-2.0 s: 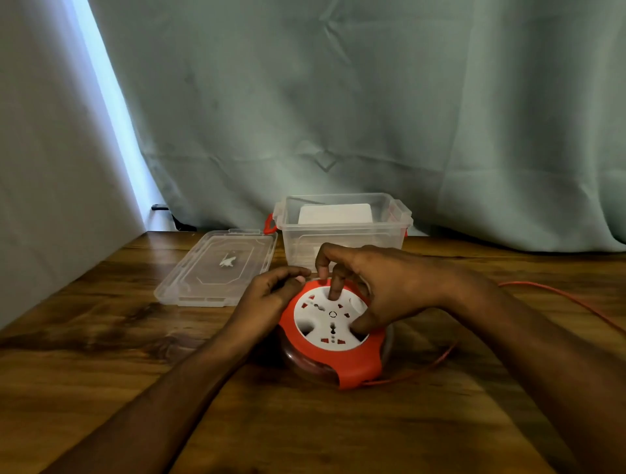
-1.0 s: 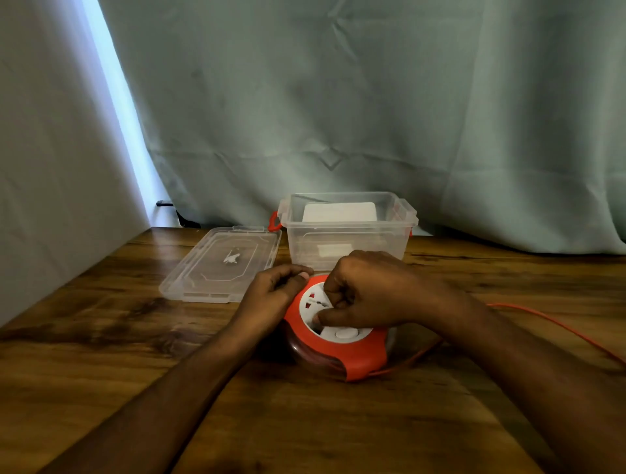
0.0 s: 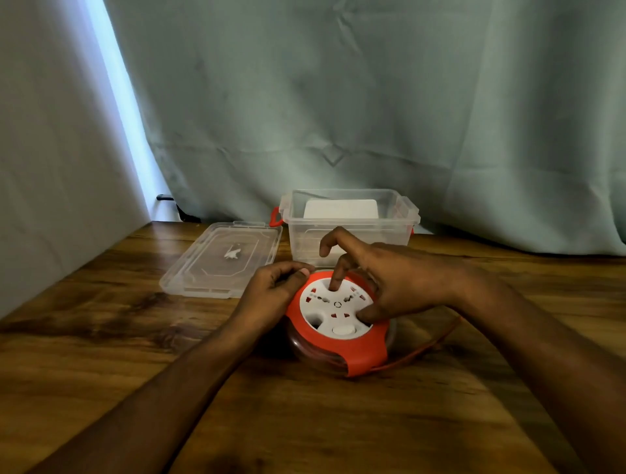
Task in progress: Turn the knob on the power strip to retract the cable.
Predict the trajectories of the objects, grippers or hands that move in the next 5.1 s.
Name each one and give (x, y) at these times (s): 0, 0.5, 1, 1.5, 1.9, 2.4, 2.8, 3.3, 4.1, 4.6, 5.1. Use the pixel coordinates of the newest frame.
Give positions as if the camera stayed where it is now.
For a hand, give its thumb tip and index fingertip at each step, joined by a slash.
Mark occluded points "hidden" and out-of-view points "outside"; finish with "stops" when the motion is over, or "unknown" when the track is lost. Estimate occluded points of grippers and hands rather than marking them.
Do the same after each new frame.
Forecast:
right hand: (356, 321)/(320, 253) (325, 323)/(358, 305) (355, 312)/(313, 273) (350, 328)/(321, 269) (318, 320)/(345, 312) (359, 317)/(325, 287) (346, 330)/(331, 275) (335, 309)/(335, 294) (333, 329)/(353, 300) (359, 309)/(309, 278) (355, 328)/(307, 240)

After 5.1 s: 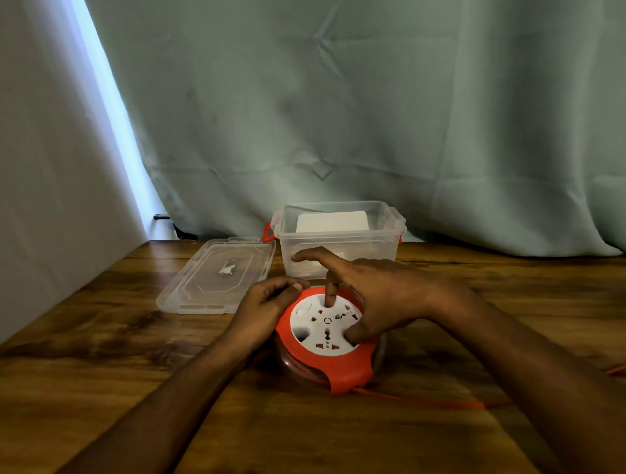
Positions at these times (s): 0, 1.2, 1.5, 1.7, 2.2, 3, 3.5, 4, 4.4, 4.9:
right hand: (344, 337)/(294, 253) (348, 324)/(294, 260) (349, 325)/(293, 260) (347, 328)/(291, 264) (315, 344)/(325, 314) (338, 344)/(308, 280) (314, 337)/(339, 319) (347, 325)/(300, 288) (339, 343)/(314, 281) (316, 342)/(342, 324)

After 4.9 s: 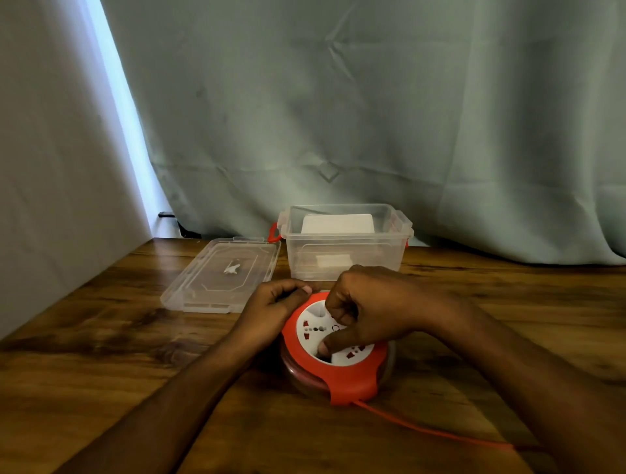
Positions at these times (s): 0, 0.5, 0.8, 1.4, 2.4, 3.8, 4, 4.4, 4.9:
right hand: (323, 343)/(349, 325) (354, 328)/(311, 303) (356, 333)/(313, 285) (316, 342)/(341, 335) (342, 348)/(334, 298) (345, 346)/(328, 288) (332, 350)/(337, 311) (319, 337)/(341, 315) (352, 335)/(311, 276)

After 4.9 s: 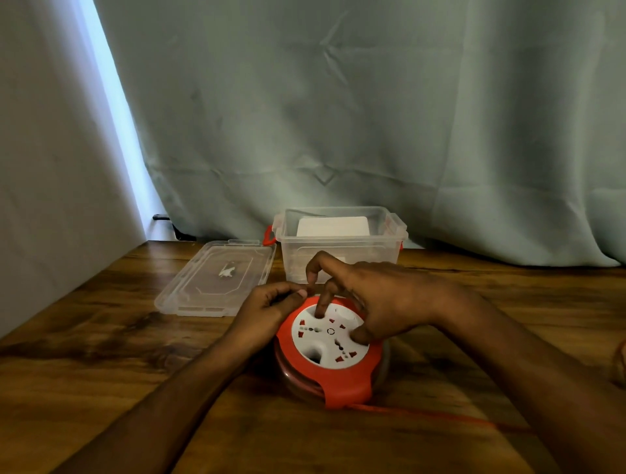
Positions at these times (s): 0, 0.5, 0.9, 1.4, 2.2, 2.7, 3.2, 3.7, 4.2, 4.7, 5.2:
left hand: (300, 289)/(314, 289) (300, 290)/(312, 293) (300, 291)/(311, 293) (300, 289)/(313, 291) (300, 290)/(312, 290) (301, 290)/(308, 275) (302, 288)/(303, 271) (300, 289)/(309, 288) (301, 290)/(313, 289) (306, 294)/(309, 279) (300, 291)/(282, 258)
right hand: (346, 338)/(306, 279) (335, 352)/(337, 313) (312, 351)/(339, 331) (349, 335)/(308, 293) (314, 346)/(342, 330) (348, 339)/(301, 291) (331, 355)/(330, 309) (327, 326)/(344, 312) (349, 337)/(311, 299) (343, 351)/(323, 304) (329, 352)/(323, 299)

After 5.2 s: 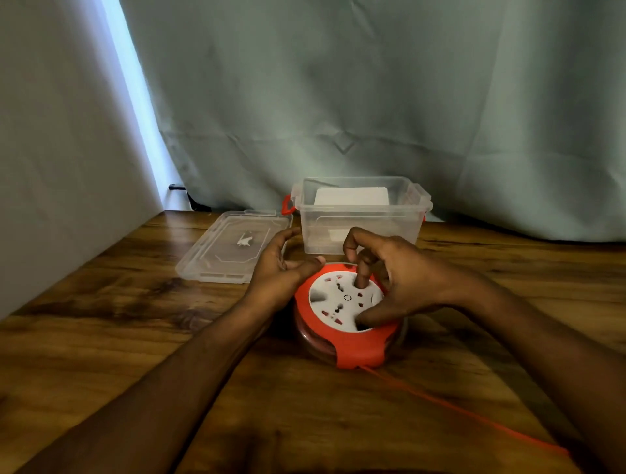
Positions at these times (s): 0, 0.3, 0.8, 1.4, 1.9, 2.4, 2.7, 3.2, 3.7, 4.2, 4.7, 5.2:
left hand: (321, 259)/(302, 227) (320, 256)/(312, 239) (317, 259)/(321, 254) (325, 260)/(329, 246) (327, 263)/(343, 262) (326, 263)/(341, 262) (324, 263)/(340, 262) (325, 263)/(342, 263) (329, 264)/(346, 265) (326, 263)/(343, 264) (327, 263)/(347, 266) (320, 261)/(335, 259)
right hand: (351, 318)/(346, 266) (331, 313)/(357, 297) (332, 308)/(375, 306) (362, 306)/(343, 281) (368, 328)/(355, 294) (350, 331)/(387, 317) (328, 318)/(382, 315) (373, 312)/(345, 279) (368, 330)/(344, 266) (341, 326)/(384, 312) (376, 313)/(348, 282) (408, 389)/(437, 374)

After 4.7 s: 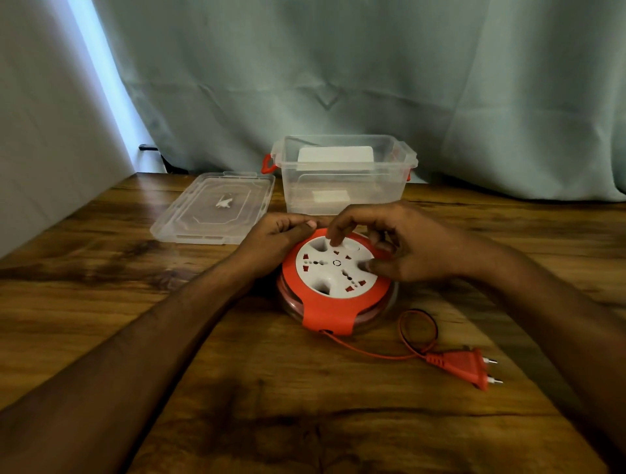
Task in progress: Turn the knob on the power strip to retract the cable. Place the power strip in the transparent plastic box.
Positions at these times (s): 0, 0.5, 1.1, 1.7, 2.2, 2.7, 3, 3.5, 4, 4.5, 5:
round red and white power strip reel: (337, 279) (333, 272) (335, 272) (334, 274) (336, 295) (338, 288) (339, 283) (342, 283) (343, 279) (344, 274) (361, 307)
left hand: (309, 222)/(329, 224) (303, 219)/(318, 218) (304, 220)/(319, 218) (306, 220)/(323, 222) (319, 231)/(334, 238) (317, 228)/(330, 231) (314, 225)/(327, 225) (314, 227)/(329, 230) (312, 223)/(324, 223) (311, 220)/(325, 221) (328, 224)/(332, 222)
right hand: (358, 269)/(330, 238) (387, 336)/(416, 322) (421, 244)/(408, 237) (352, 268)/(320, 236) (356, 297)/(330, 236) (342, 302)/(354, 256) (315, 290)/(360, 268) (359, 278)/(329, 244) (336, 293)/(351, 253) (302, 250)/(333, 241) (385, 191)/(414, 161)

